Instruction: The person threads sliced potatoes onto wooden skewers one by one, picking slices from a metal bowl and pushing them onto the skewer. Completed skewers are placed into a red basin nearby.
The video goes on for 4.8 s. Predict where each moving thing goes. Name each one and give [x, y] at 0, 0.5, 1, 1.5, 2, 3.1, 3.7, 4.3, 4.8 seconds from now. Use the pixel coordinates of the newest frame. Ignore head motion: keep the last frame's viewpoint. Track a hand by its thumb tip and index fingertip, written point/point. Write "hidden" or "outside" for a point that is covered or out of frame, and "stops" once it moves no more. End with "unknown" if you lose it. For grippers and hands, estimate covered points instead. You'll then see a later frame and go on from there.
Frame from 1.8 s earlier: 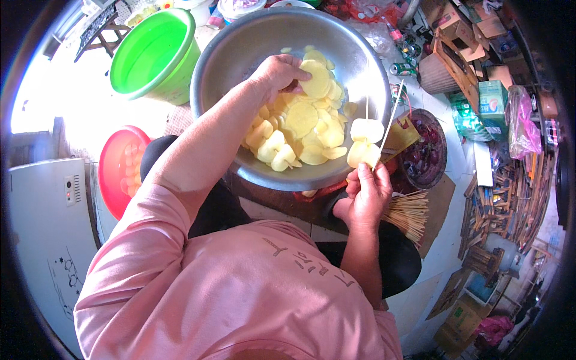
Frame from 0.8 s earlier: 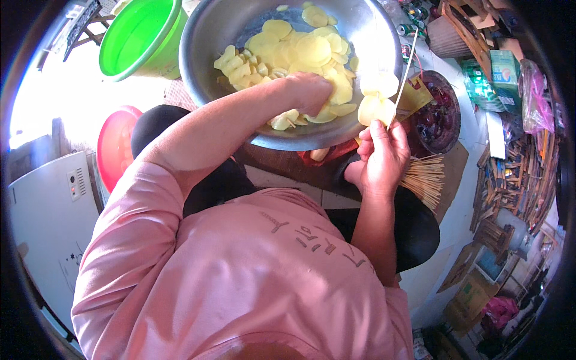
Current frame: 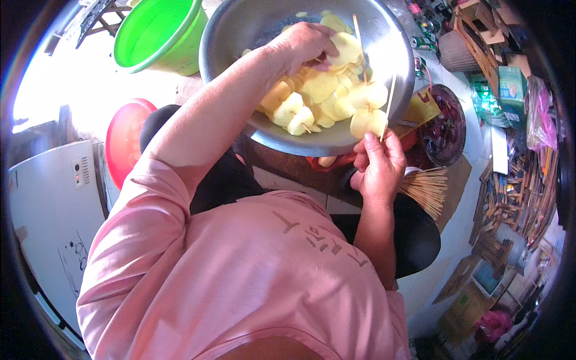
wooden skewer with potato slices: [367, 92] [336, 91] [338, 91] [336, 95] [348, 96] [387, 100] [382, 95] [365, 92] [366, 91]
bare wooden skewer: [391, 97] [361, 83] [363, 84] [359, 87] [372, 95] [413, 98] [409, 93] [389, 103] [391, 102]
potato slice: [344, 49] [302, 8] [317, 22] [321, 37] [350, 81] [387, 82] [381, 80] [363, 79] [364, 79]
left hand: [335, 53]/[339, 45] [298, 7]/[301, 5] [308, 10]/[313, 8] [318, 25]/[319, 23] [345, 84]/[341, 80] [347, 103]/[347, 96] [335, 60]/[336, 54] [296, 37]/[283, 37] [297, 37]/[291, 30]
right hand: [370, 133]/[367, 131] [348, 136]/[345, 136] [348, 140]/[346, 137] [343, 142]/[343, 139] [352, 138]/[351, 137] [386, 139]/[383, 136] [380, 139]/[381, 133] [369, 136]/[368, 133] [370, 135]/[369, 129]

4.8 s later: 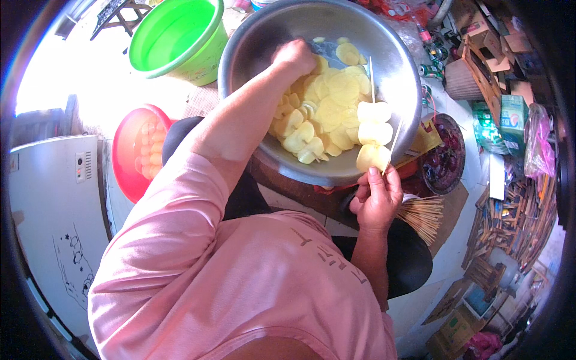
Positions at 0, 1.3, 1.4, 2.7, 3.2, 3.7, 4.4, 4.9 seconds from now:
wooden skewer with potato slices: [374, 124] [402, 130] [400, 130] [370, 134] [353, 126] [347, 130] [339, 133] [346, 125]
bare wooden skewer: [397, 137] [429, 132] [428, 132] [396, 145] [376, 141] [374, 145] [367, 133] [376, 128]
potato slice: [373, 112] [403, 117] [402, 117] [369, 123] [353, 121] [346, 126] [337, 130] [346, 122]
potato slice: hidden hidden hidden [349, 80] [333, 46] [339, 59] [326, 68] [342, 95]
left hand: [312, 62]/[306, 54] [361, 97]/[352, 90] [360, 99]/[353, 93] [351, 79]/[347, 72] [334, 52]/[331, 40] [334, 63]/[333, 59] [322, 56]/[323, 56] [340, 82]/[336, 83]
right hand: [374, 167]/[374, 161] [395, 175]/[393, 168] [395, 175]/[393, 167] [374, 180]/[372, 176] [358, 180]/[356, 176] [356, 184]/[354, 179] [348, 189]/[347, 185] [354, 181]/[352, 176]

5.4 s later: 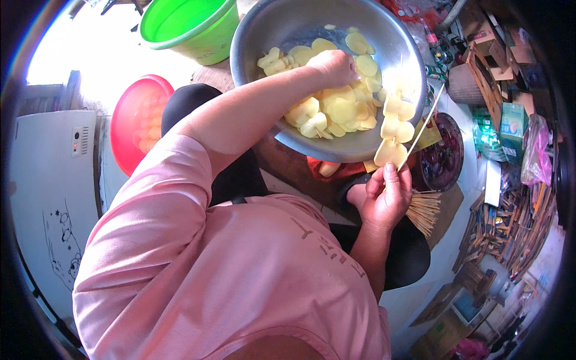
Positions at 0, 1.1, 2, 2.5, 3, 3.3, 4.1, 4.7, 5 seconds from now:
wooden skewer with potato slices: [399, 110] [369, 106] [360, 107] [357, 109] [358, 106] [365, 106] [365, 105] [355, 96] [345, 90]
bare wooden skewer: [424, 125] [393, 125] [383, 114] [381, 118] [383, 125] [387, 123] [393, 119] [377, 100] [364, 93]
potato slice: [399, 109] [369, 106] [360, 106] [357, 108] [359, 105] [365, 105] [365, 105] [355, 94] [344, 88]
potato slice: [400, 85] [367, 81] [359, 81] [356, 83] [357, 81] [365, 81] [365, 83] [357, 70] [345, 63]
potato slice: hidden [361, 37] [359, 47] [357, 63] [358, 63] [368, 62] [366, 63] [353, 52] [341, 46]
left hand: [357, 78]/[348, 73] [359, 34]/[357, 30] [354, 38]/[354, 38] [355, 51]/[353, 55] [358, 57]/[358, 58] [365, 70]/[367, 58] [367, 79]/[364, 68] [359, 78]/[358, 66] [350, 69]/[347, 57]
right hand: [393, 163]/[390, 161] [369, 163]/[367, 161] [360, 163]/[359, 162] [359, 165]/[358, 163] [361, 164]/[360, 160] [362, 163]/[362, 158] [365, 161]/[364, 156] [356, 152]/[354, 151] [347, 147]/[346, 148]

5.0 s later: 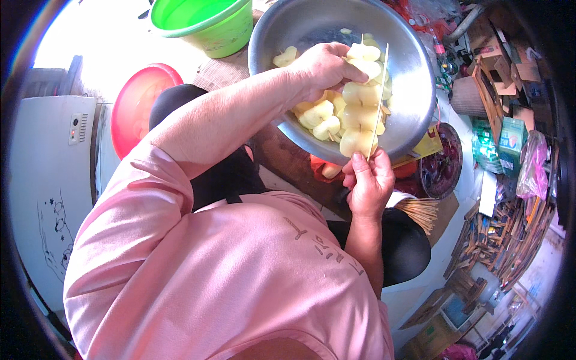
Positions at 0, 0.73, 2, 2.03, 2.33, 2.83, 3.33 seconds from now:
wooden skewer with potato slices: [362, 96] [359, 88] [307, 96] stops
bare wooden skewer: [380, 101] [378, 91] [322, 101] [323, 101] [328, 91] [385, 103] [377, 109]
potato slice: [362, 94] [361, 85] [310, 101] [311, 101] [308, 102] hidden hidden
potato slice: [364, 70] [358, 59] [299, 87] [300, 87] [297, 87] hidden hidden
potato slice: [363, 53] [358, 44] [289, 70] stops
left hand: [367, 76]/[364, 63] [363, 83]/[359, 50] [322, 7]/[323, 2] [324, 6]/[325, 1] [326, 11]/[327, 7] [348, 91]/[354, 81] [357, 96]/[358, 92]
right hand: [360, 152]/[358, 153] [356, 143]/[355, 143] [332, 128]/[331, 129] [333, 129]/[332, 129] [345, 137]/[342, 132] [378, 155]/[376, 145] [379, 161]/[376, 154]

